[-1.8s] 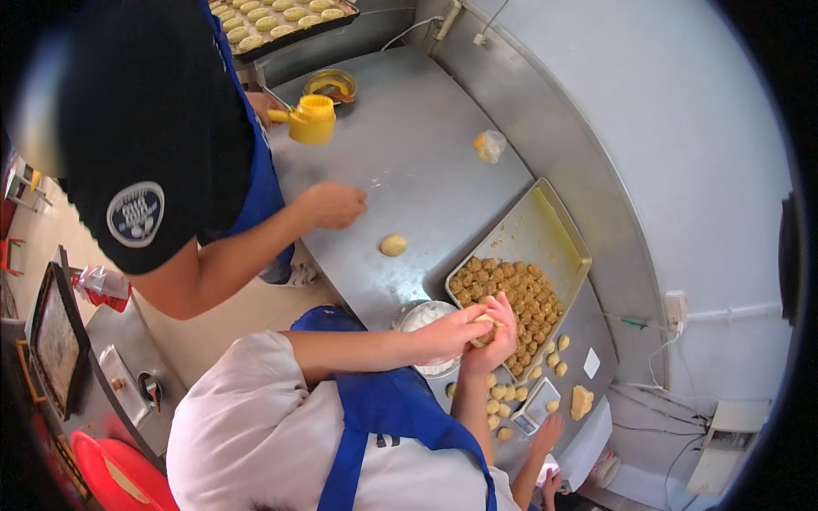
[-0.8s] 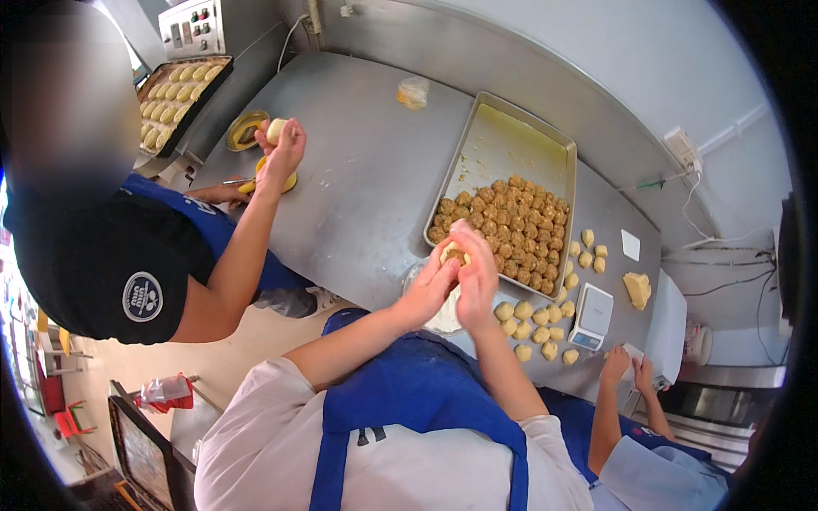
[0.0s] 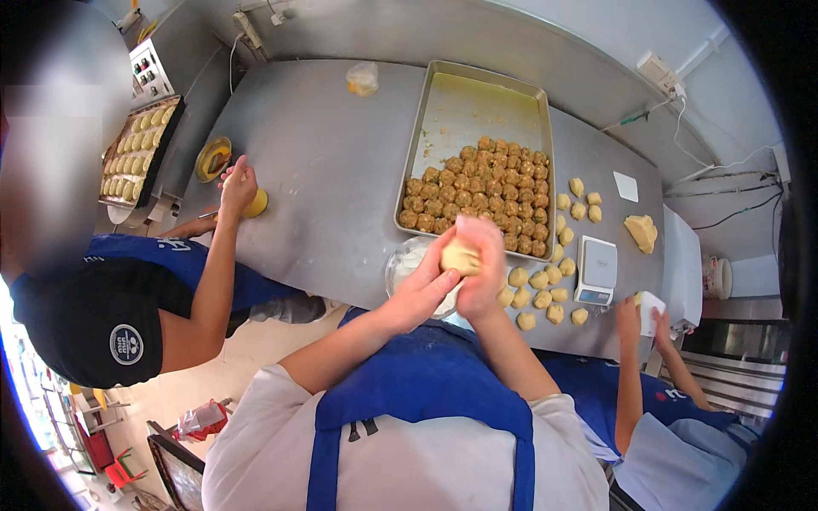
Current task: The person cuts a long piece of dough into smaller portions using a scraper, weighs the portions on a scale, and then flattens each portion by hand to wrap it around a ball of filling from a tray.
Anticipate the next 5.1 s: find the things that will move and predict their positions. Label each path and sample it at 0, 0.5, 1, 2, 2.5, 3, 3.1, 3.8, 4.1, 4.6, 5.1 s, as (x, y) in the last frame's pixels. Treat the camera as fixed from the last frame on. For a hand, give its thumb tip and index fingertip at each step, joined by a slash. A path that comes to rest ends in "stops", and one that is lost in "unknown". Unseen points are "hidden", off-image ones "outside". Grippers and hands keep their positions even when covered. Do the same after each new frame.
yellow dough portion: (460, 259) (442, 257) (349, 234) (314, 201) stops
yellow dough portion: hidden hidden (492, 307) (427, 278) (441, 302) (425, 253) (423, 255) (416, 260) (457, 247) (467, 245) (461, 257)
brown filling ball: hidden hidden hidden hidden hidden (474, 146) (474, 146) (473, 140) (460, 248) (472, 245) (464, 261)
left hand: (450, 260)/(456, 228) (440, 252)/(449, 236) (346, 228)/(351, 230) (420, 240)/(444, 247) (413, 233)/(457, 238) (400, 230)/(434, 235) (412, 238)/(427, 241) (415, 249)/(416, 249) (452, 244)/(463, 244) (453, 241)/(468, 237) (446, 245)/(461, 233)
right hand: (459, 264)/(457, 233) (453, 254)/(441, 225) (493, 283)/(496, 276) (434, 272)/(435, 252) (431, 263)/(433, 255) (438, 231)/(443, 225) (456, 178)/(461, 180) (465, 148)/(471, 136) (446, 264)/(452, 225) (465, 250)/(478, 225) (463, 257)/(460, 233)

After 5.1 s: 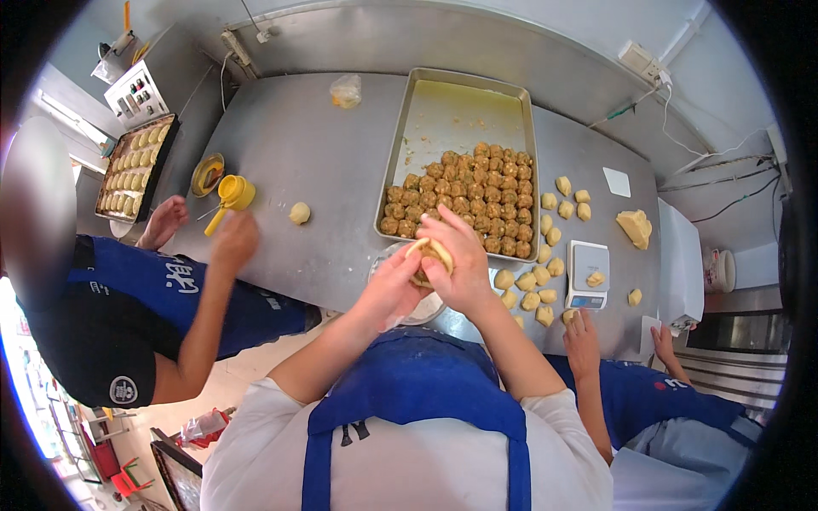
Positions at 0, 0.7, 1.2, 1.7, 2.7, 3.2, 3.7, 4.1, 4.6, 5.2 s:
yellow dough portion: (431, 259) (442, 269) (463, 283) (463, 293) (408, 322) (313, 175) stops
yellow dough portion: hidden hidden hidden hidden (489, 306) (492, 302) (428, 323) (451, 314) (484, 301) (451, 238)
left hand: (414, 249)/(432, 236) (440, 271)/(446, 243) (484, 279)/(485, 247) (483, 304)/(476, 267) (400, 300)/(428, 303) (324, 267)/(350, 263) (419, 282)/(444, 281) (423, 278)/(473, 270) (447, 260)/(487, 254) (424, 241)/(441, 240)
right hand: (430, 259)/(425, 235) (456, 259)/(443, 242) (490, 272)/(476, 264) (495, 297)/(478, 283) (411, 339)/(413, 303) (492, 315)/(490, 304) (417, 326)/(424, 298) (444, 313)/(443, 270) (494, 250)/(469, 245) (480, 149)/(484, 146)

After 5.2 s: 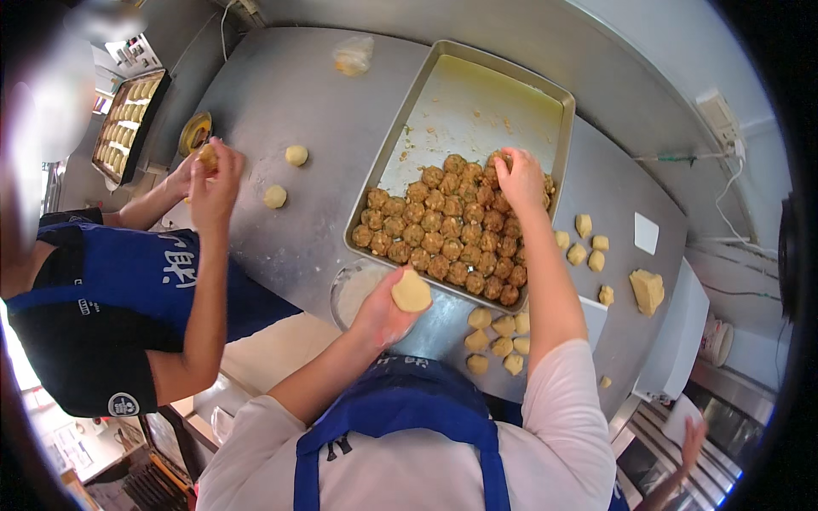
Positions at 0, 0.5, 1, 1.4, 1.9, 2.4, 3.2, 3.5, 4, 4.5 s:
yellow dough portion: (410, 291) (407, 305) (428, 361) (427, 413) (427, 406) (397, 381) (405, 356) (391, 362) (403, 364) (364, 337)
brown filling ball: (498, 161) (471, 149) (435, 333) (438, 381) (433, 382) (408, 364) (407, 350) hidden hidden hidden
left hand: (390, 268)/(412, 267) (410, 289)/(418, 287) (434, 326)/(451, 311) (427, 373)/(452, 356) (410, 369)/(435, 350) (396, 365)/(417, 329) (397, 365)/(414, 316) (387, 356)/(411, 315) (385, 357)/(403, 311) (351, 314)/(398, 314)
right hand: (487, 162)/(494, 157) (468, 164)/(476, 144) (423, 351)/(437, 305) (423, 391)/(436, 349) (421, 398)/(428, 366) (423, 376)/(414, 344) (404, 373)/(394, 341) (398, 367)/(385, 348) (402, 384)/(391, 368) (341, 390)/(357, 345)

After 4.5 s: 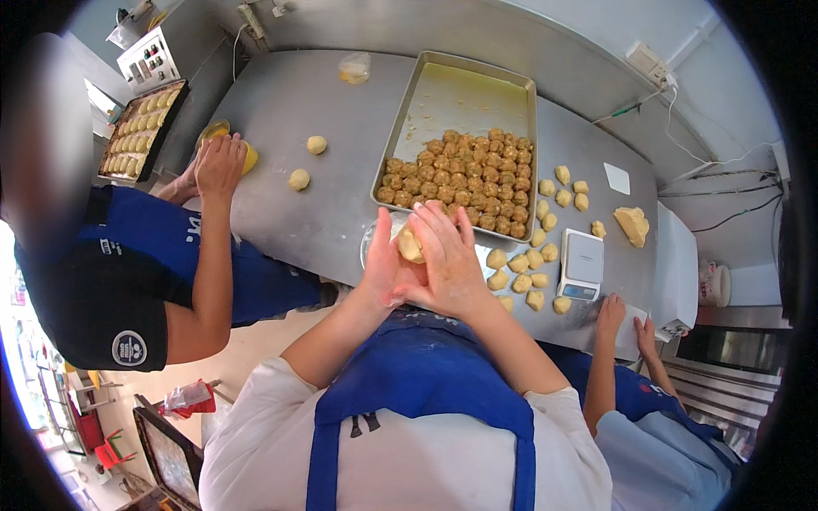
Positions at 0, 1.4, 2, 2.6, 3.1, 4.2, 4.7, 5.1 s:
yellow dough portion: (412, 244) (297, 179) stops
yellow dough portion: hidden (409, 251) (451, 301) (490, 308) (471, 205) (454, 212) (434, 211) (442, 229)
brown filling ball: hidden hidden hidden hidden hidden (447, 229) (437, 216) (446, 232)
left hand: (402, 213)/(441, 210) (374, 261)/(391, 260) (423, 229)/(476, 231) (455, 251)/(497, 259) (421, 214)/(449, 214) (434, 222)/(446, 217) (428, 203)/(445, 201) (429, 218)/(451, 212)
right hand: (403, 273)/(415, 227) (416, 265)/(413, 253) (434, 298)/(444, 236) (483, 249)/(458, 245) (474, 173)/(476, 172) (433, 250)/(440, 210) (444, 217)/(445, 197) (461, 227)/(456, 204)

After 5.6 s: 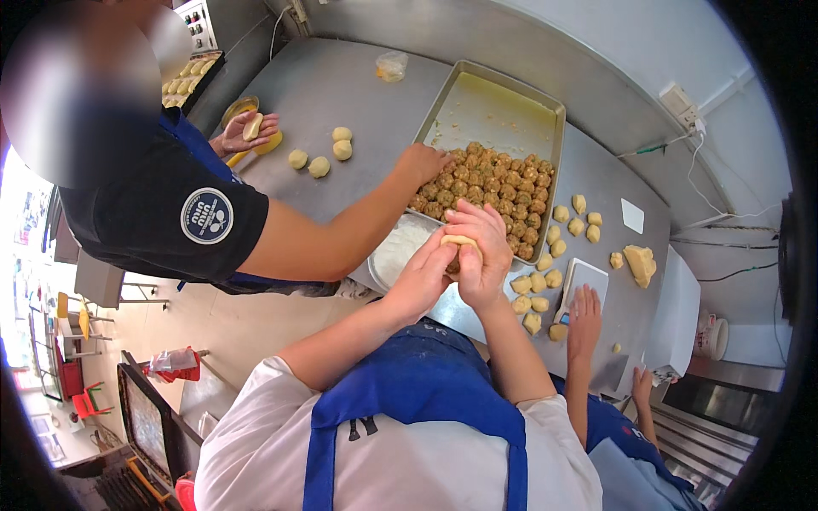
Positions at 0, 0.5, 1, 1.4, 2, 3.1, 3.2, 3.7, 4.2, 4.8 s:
yellow dough portion: (458, 249) (449, 245) (430, 231) (395, 246) (363, 245) (292, 179) stops
brown filling ball: (454, 261) (453, 246) (428, 233) hidden hidden hidden hidden hidden hidden hidden
white plastic scraper: (633, 216) (633, 216) (633, 216) (633, 216) (633, 216) (624, 208) (622, 221) (566, 200) (568, 241) (546, 210)
bunch of dough portions: (585, 220) (585, 220) (585, 220) (585, 220) (585, 220) (585, 220) (585, 220) (585, 220) (585, 234) (578, 199)
left hand: (453, 239)/(470, 226) (440, 240)/(446, 207) (409, 237)/(424, 204) (391, 242)/(404, 213) (348, 223)/(359, 217) (541, 246)/(537, 232) (561, 242)/(555, 240) (581, 235)/(556, 232) (580, 238)/(553, 239) (546, 203)/(576, 205)
right hand: (465, 248)/(456, 225) (443, 242)/(433, 218) (435, 230)/(424, 207) (386, 249)/(400, 207) (407, 256)/(420, 225) (635, 207)/(635, 205) (629, 208)/(629, 207) (570, 185)/(567, 178) (583, 221)/(583, 224) (564, 213)/(570, 211)

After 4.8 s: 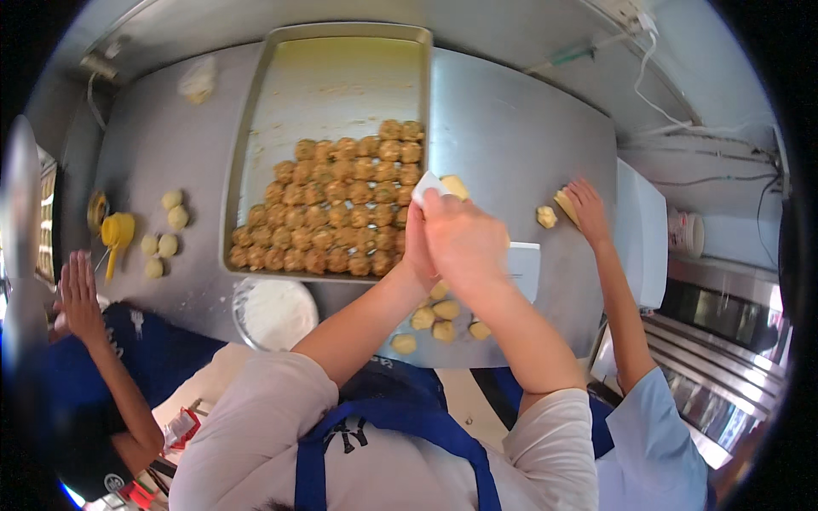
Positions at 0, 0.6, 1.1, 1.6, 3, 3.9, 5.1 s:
yellow dough portion: hidden hidden (388, 317) (420, 298) (239, 412) (219, 353) (268, 316)
white plastic scraper: (428, 190) (523, 167) stops
bunch of dough portions: (454, 190) (157, 275) (176, 284) stops
left hand: (414, 197)/(460, 189) (167, 271)/(163, 258) (246, 284)/(294, 288) (267, 301)/(294, 296) (263, 296)/(314, 303) (213, 275)/(286, 255) (294, 281)/(304, 270)
right hand: (438, 216)/(446, 211) (289, 331)/(285, 292) (262, 368)/(257, 319) (415, 306)/(412, 282) (245, 387)/(236, 333) (262, 336)/(260, 306) (302, 300)/(299, 258)

